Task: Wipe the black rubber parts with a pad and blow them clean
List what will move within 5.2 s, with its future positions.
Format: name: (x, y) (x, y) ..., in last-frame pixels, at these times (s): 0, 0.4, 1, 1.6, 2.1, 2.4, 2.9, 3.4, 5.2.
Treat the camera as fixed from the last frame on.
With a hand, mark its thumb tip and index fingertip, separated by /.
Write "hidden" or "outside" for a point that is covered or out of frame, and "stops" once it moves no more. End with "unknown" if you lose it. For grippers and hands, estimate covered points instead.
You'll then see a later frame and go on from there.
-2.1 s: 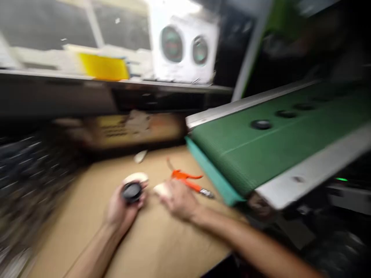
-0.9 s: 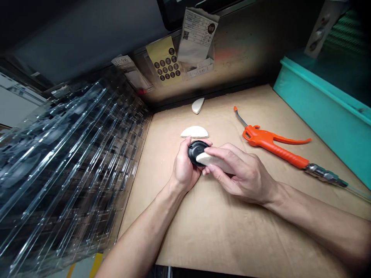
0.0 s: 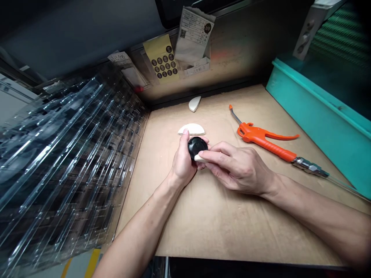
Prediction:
black round rubber part: (198, 149) (205, 146) (203, 148) (198, 151) (198, 154) (201, 157) (204, 159) (202, 157) hidden
white half-moon pad: (209, 160) (234, 136) (227, 145) (224, 148) (215, 163) (220, 154) (217, 155) (218, 161) (225, 151)
left hand: (189, 129)/(208, 142) (205, 134)/(212, 140) (191, 128)/(204, 141) (185, 133)/(206, 141) (180, 134)/(203, 145) (182, 133)/(207, 147) (185, 131)/(208, 152) (182, 130)/(207, 147) unknown
right hand: (212, 163)/(201, 155) (228, 136)/(229, 122) (221, 147)/(219, 132) (219, 149)/(216, 135) (212, 165)/(206, 153) (216, 156)/(211, 143) (213, 158)/(208, 146) (216, 164)/(206, 154) (221, 153)/(215, 142)

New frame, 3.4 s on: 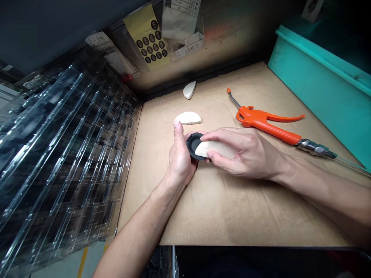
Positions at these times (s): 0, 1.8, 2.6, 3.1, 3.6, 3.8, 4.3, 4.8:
black round rubber part: (198, 146) hidden (202, 150) (198, 148) (202, 147) (199, 143) (202, 139) (199, 137)
white half-moon pad: (214, 150) (222, 138) (214, 148) (218, 153) (228, 125) (226, 130) (220, 136) (225, 134)
right hand: (212, 153)/(201, 143) (217, 140)/(211, 129) (210, 150)/(203, 139) (214, 155)/(202, 150) (222, 129)/(217, 115) (221, 131)/(216, 118) (216, 137)/(209, 124) (221, 132)/(212, 123)

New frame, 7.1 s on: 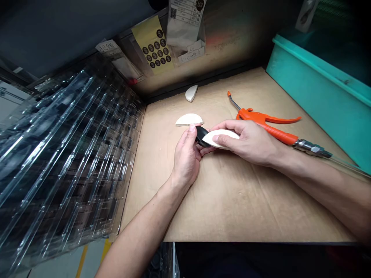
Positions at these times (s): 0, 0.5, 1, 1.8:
white half-moon pad: (221, 138) (228, 127) (223, 136) (221, 138)
right hand: (216, 138)/(210, 136) (222, 127)/(220, 120) (219, 137)/(212, 128) (216, 139)/(211, 127)

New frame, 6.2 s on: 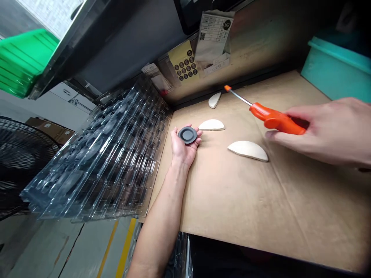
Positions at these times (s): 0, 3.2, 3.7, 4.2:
orange air blow gun: (278, 120) (303, 126) stops
right hand: (263, 132)/(291, 127) outside outside outside

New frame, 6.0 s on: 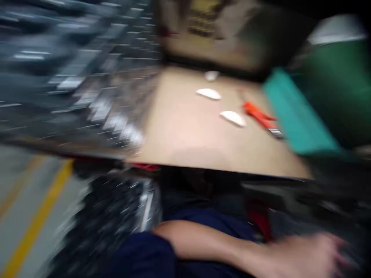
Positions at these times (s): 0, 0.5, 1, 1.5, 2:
clear plastic tray: hidden hidden outside (100, 253) (107, 233)

